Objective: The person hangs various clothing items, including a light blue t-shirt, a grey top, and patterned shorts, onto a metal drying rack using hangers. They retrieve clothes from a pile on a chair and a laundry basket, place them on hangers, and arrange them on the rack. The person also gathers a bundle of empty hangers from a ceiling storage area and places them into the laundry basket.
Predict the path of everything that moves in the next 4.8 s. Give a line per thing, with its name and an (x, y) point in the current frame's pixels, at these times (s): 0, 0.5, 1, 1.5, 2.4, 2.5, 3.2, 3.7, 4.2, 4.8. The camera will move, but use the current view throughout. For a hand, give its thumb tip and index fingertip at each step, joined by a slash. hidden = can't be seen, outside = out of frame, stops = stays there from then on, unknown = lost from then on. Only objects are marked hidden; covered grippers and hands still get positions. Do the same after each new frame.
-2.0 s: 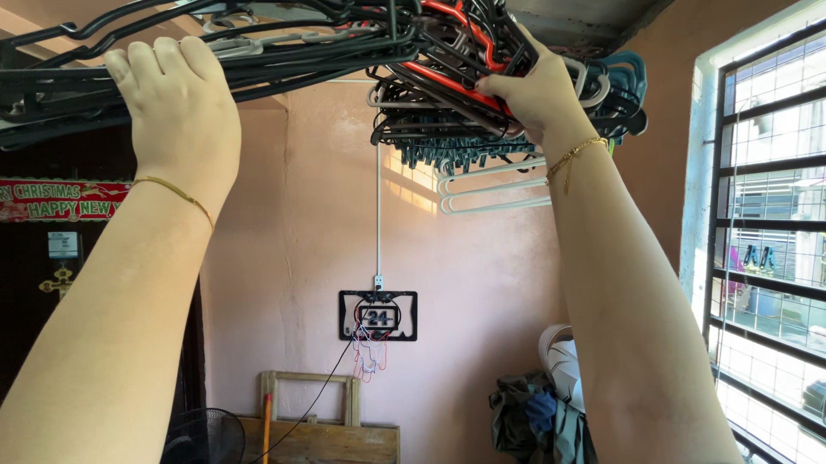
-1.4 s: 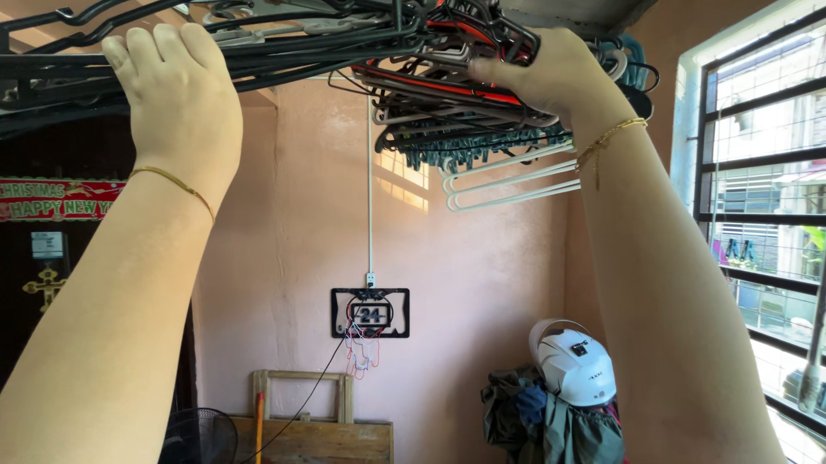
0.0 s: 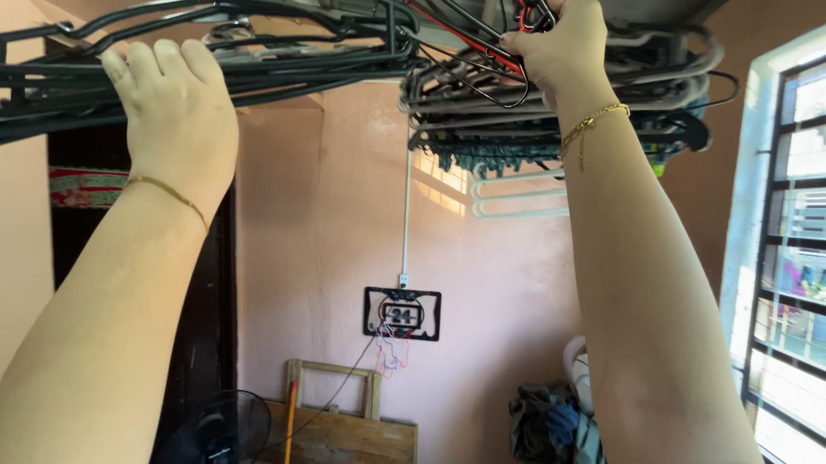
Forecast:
bundle of black hangers: (200, 67) (154, 107) outside outside outside hidden hidden hidden hidden hidden
bundle of red and black hangers: (497, 39) (408, 108) (247, 320) outside outside outside hidden hidden hidden hidden
left hand: (189, 90)/(184, 76) (117, 143)/(125, 127) outside outside unknown
right hand: (505, 39)/(520, 9) (414, 122)/(424, 65) (334, 343)/(333, 302) outside outside outside unknown

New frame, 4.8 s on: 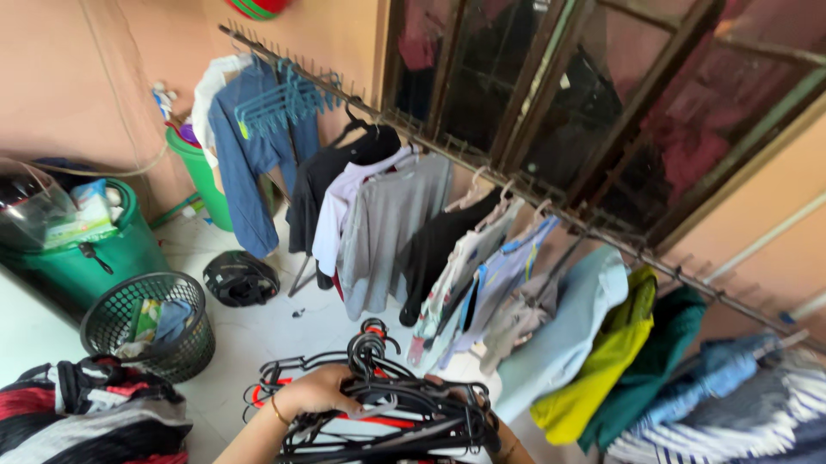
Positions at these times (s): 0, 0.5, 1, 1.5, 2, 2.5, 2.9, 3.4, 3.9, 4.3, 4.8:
bundle of black hangers: (381, 412) (376, 341) (297, 231) (147, 125) (236, 144) (255, 116) (268, 107) (258, 71) (359, 123) (449, 257) (604, 401)
bundle of red and black hangers: (355, 397) (353, 334) (341, 236) (317, 188) (379, 141) (406, 151) (414, 168) (447, 200) (505, 350) outside outside
left hand: (356, 415)/(362, 396) (358, 338)/(358, 324) (280, 222)/(272, 228) (127, 122)/(113, 111) (236, 134)/(225, 132) (258, 96)/(255, 96) (261, 93)/(257, 95) (305, 100)/(301, 98) (349, 125)/(350, 116) (421, 244)/(434, 237) (583, 362)/(592, 371)
right hand: (447, 397)/(423, 376) (431, 320)/(414, 305) (397, 233)/(393, 215) (367, 199)/(374, 180) (399, 171)/(416, 150) (407, 186)/(430, 173) (399, 197)/(427, 183) (407, 228)/(444, 224) (415, 372)/(462, 398) outside outside

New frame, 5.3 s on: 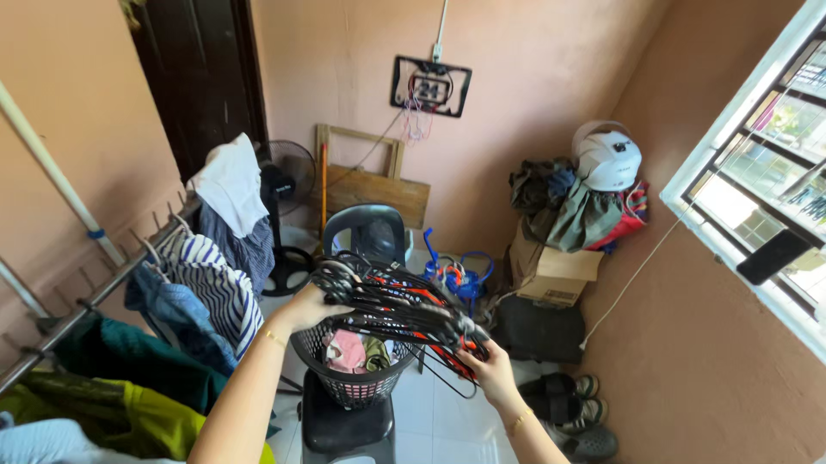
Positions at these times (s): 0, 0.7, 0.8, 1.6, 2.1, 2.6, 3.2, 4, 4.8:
bundle of black hangers: (385, 307) (365, 341) (360, 343) (349, 361) (353, 358) (358, 354) (380, 345) stops
bundle of red and black hangers: (419, 322) (371, 323) (369, 326) (367, 345) (387, 340) stops
left hand: (350, 310)/(353, 292) (348, 325)/(353, 317) (347, 324)/(355, 318) (334, 321)/(334, 322) (325, 325)/(329, 319) (355, 325)/(352, 315) outside outside outside
right hand: (460, 351)/(463, 340) (401, 334)/(390, 309) (391, 337)/(388, 314) (395, 337)/(391, 332) (418, 341)/(413, 335) (496, 368)/(492, 358) outside outside outside

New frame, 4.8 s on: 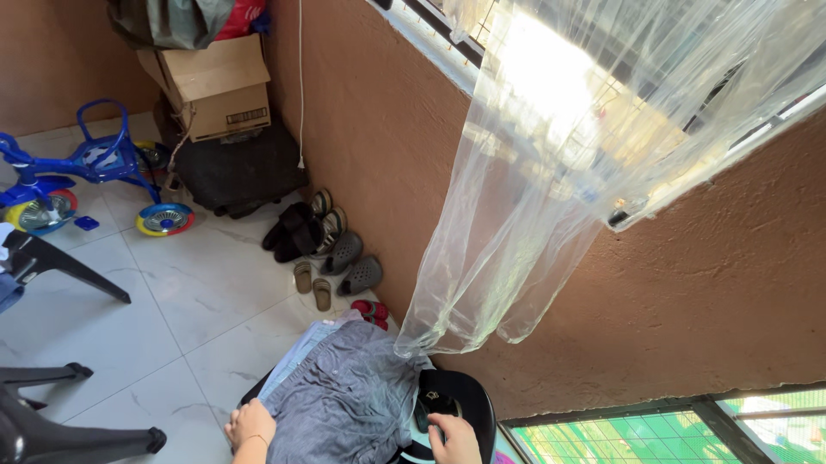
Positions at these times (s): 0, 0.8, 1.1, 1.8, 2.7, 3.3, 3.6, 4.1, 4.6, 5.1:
grey shorts: (338, 402) outside outside outside outside hidden outside outside outside outside
left hand: (264, 407)/(260, 402) outside outside outside unknown
right hand: (428, 428)/(429, 416) outside outside unknown

